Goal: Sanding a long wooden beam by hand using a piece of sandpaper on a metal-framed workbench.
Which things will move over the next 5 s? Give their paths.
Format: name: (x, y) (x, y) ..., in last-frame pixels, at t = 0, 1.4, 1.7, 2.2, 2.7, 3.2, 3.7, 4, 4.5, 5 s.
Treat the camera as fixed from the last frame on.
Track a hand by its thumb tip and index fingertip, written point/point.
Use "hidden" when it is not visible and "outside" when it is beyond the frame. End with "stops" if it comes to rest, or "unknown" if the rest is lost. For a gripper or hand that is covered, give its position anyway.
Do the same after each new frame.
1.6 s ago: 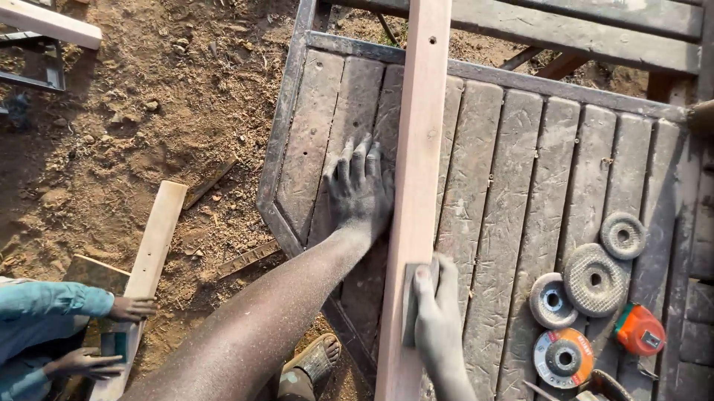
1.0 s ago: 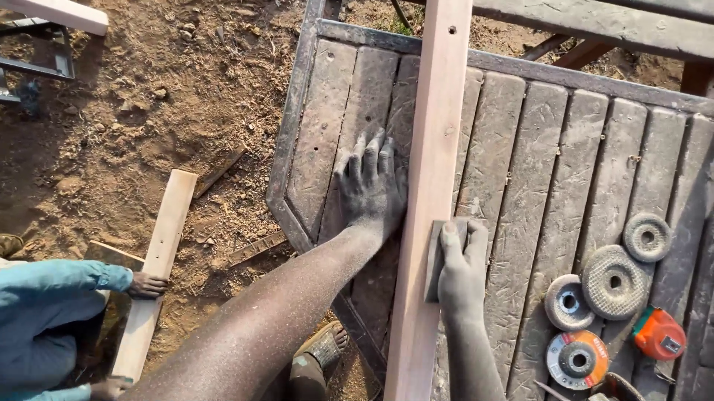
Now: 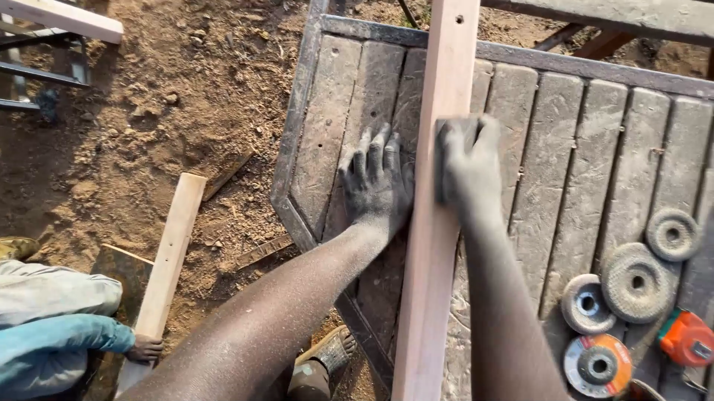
folded piece of sandpaper: (445, 158) (438, 134) (425, 333) (436, 266) (438, 280) outside outside outside outside outside
left hand: (407, 163)/(397, 136) (404, 160)/(393, 128) (404, 160)/(394, 134) (406, 177)/(399, 156) (392, 311)/(403, 277) (391, 302)/(396, 282) (379, 279)/(382, 268) (387, 287)/(389, 277) (386, 296)/(390, 277) (377, 296)/(386, 274)
right hand: (452, 126)/(471, 121) (437, 97)/(470, 94) (416, 311)/(455, 285) (432, 239)/(461, 227) (445, 251)/(461, 240) outside/(446, 375) outside outside outside outside/(435, 385)

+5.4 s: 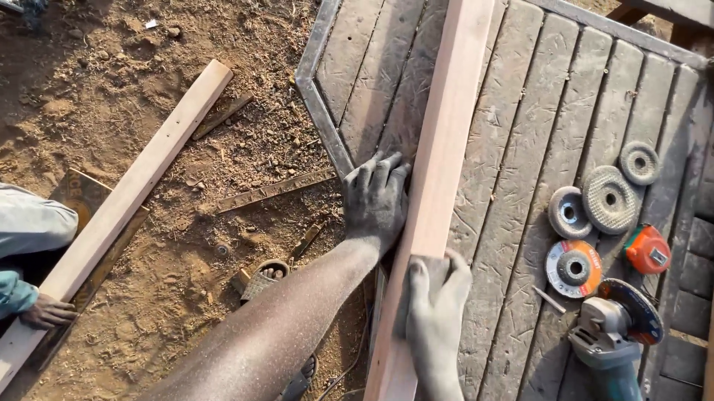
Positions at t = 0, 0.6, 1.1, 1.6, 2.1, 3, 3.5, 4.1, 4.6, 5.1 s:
folded piece of sandpaper: (422, 287) (428, 222) (446, 159) (444, 165) (432, 214) (463, 175) (440, 230) (456, 233) (456, 214) (436, 371)
long wooden beam: (440, 162) (440, 162) (440, 162) (440, 162) (440, 162) (440, 162) (440, 162) (440, 288) (447, 248) (455, 192)
left hand: (400, 180)/(407, 166) (401, 175)/(406, 166) (396, 166)/(406, 151) (402, 166)/(408, 155) (404, 168)/(409, 155) (406, 170)/(410, 166) (377, 322)/(378, 297) (170, 326)/(198, 282) (384, 332)/(396, 320) (400, 339)/(399, 318)
right hand: (416, 265)/(448, 252) (417, 198)/(460, 190) (451, 123)/(473, 126) (454, 128)/(471, 135) (442, 182)/(463, 187) (474, 146)/(490, 144) (440, 213)/(466, 200) (460, 216)/(482, 202) (420, 226)/(462, 194) (399, 393)/(420, 354)

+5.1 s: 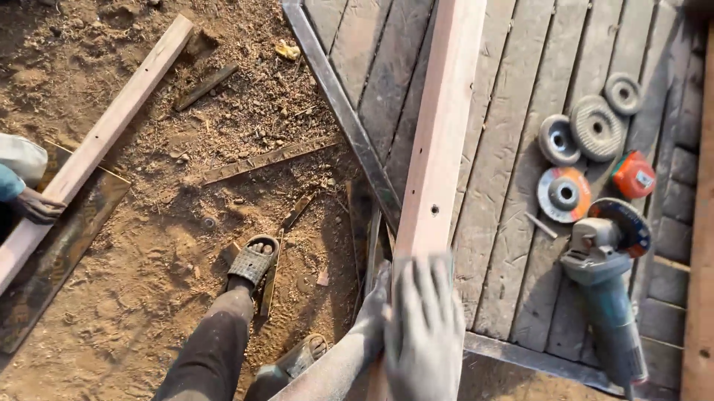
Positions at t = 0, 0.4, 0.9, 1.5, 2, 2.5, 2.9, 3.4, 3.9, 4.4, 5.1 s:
folded piece of sandpaper: (424, 278) (438, 131) (426, 175) (438, 209) (434, 211) (427, 210) (431, 133) (423, 153) (432, 102) (451, 45) (432, 162)
long wooden beam: (440, 139) (452, 92) (449, 46) stops
left hand: (389, 285)/(387, 269) (392, 295)/(392, 265) (390, 218)/(415, 168) (433, 269)/(443, 207) (418, 252)/(428, 224) (413, 234)/(423, 203) (427, 155)/(428, 125) (398, 177)/(418, 149) (417, 156)/(431, 132) (440, 63)/(447, 50) (413, 189)/(437, 152)
right hand: (387, 303)/(408, 263) (404, 158)/(422, 127) (420, 198)/(426, 157) (434, 251)/(442, 211) (428, 241)/(444, 225) (428, 245)/(431, 192) (429, 167)/(438, 108) (402, 185)/(419, 132) (422, 161)/(433, 109) (444, 71)/(453, 22) (432, 203)/(440, 140)

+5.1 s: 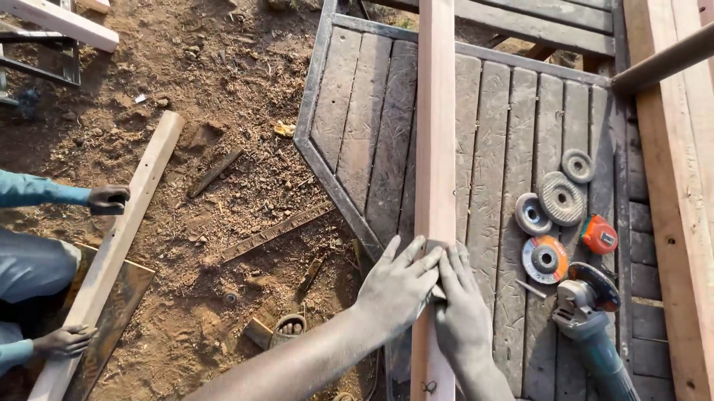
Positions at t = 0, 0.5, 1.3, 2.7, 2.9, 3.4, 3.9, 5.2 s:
folded piece of sandpaper: (438, 267) (438, 258) (443, 222) (440, 200) (436, 209) (437, 190) (429, 213) (439, 271)
left hand: (427, 292)/(442, 261) (435, 278)/(434, 265) (446, 243)/(445, 215) (428, 207)/(444, 177) (421, 211)/(441, 185) (428, 188)/(438, 168) (421, 212)/(428, 194) (429, 270)/(438, 255)
right hand: (444, 300)/(442, 249) (438, 276)/(443, 241) (438, 238)/(439, 203) (456, 216)/(439, 176) (448, 223)/(438, 187) (445, 204)/(440, 170) (440, 231)/(434, 198) (439, 289)/(439, 248)

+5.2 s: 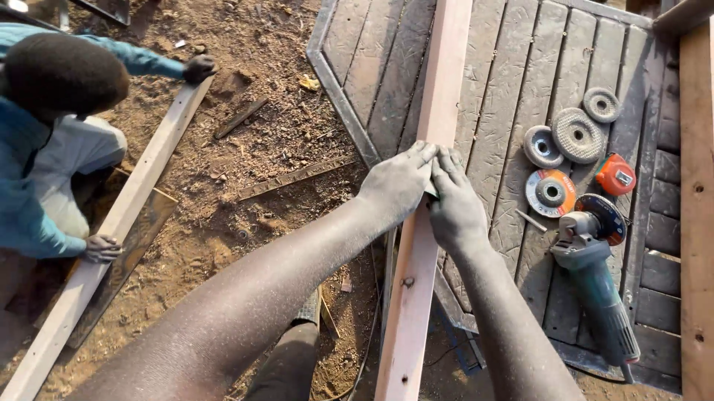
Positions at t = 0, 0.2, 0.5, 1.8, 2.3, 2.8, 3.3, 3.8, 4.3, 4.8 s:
folded piece of sandpaper: (432, 178) (417, 266) outside (423, 302) (415, 333) (409, 273) (405, 312) (424, 242) (431, 210) (438, 201)
long wooden beam: (441, 111) (441, 111) (441, 111) (438, 130) (444, 98) stops
left hand: (421, 171)/(431, 157) (405, 264)/(418, 242) outside/(412, 386) (386, 305)/(428, 278) (397, 339)/(408, 321) (397, 281)/(405, 261) (386, 318)/(404, 285) (402, 246)/(422, 222) (412, 222)/(435, 193) (427, 211)/(438, 186)
right hand: (432, 203)/(435, 157) (427, 278)/(421, 240) outside/(410, 384) (451, 324)/(424, 276) (426, 343)/(413, 318) (417, 281)/(407, 257) (430, 326)/(408, 283) (436, 254)/(424, 225) (445, 225)/(433, 191) (448, 213)/(438, 180)

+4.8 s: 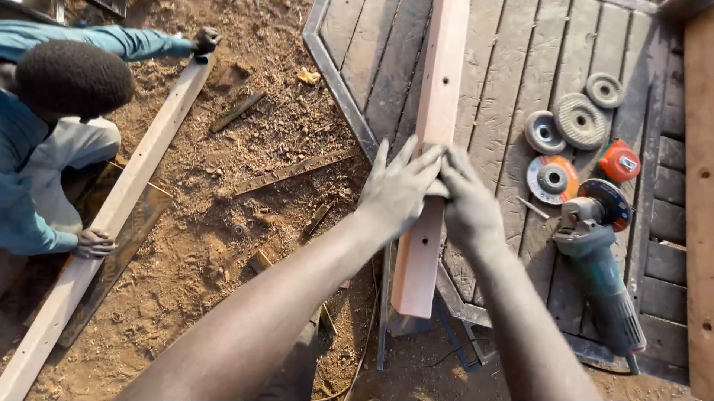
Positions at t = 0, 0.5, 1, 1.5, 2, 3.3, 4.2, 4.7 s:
folded piece of sandpaper: (438, 178) (437, 209) (408, 275) (437, 132) (440, 117) (437, 148) (457, 58) (428, 239)
left hand: (427, 189)/(439, 163) (405, 214)/(449, 203) (390, 294)/(416, 256) (414, 147)/(439, 115) (433, 126)/(445, 99) (422, 165)/(440, 137) (429, 67)/(460, 49) (397, 262)/(427, 234)
right hand: (448, 191)/(438, 156) (455, 226)/(438, 187) (403, 303)/(415, 255) (437, 153)/(441, 115) (439, 138)/(446, 100) (449, 173)/(438, 136) (460, 75)/(455, 47) (445, 266)/(429, 227)

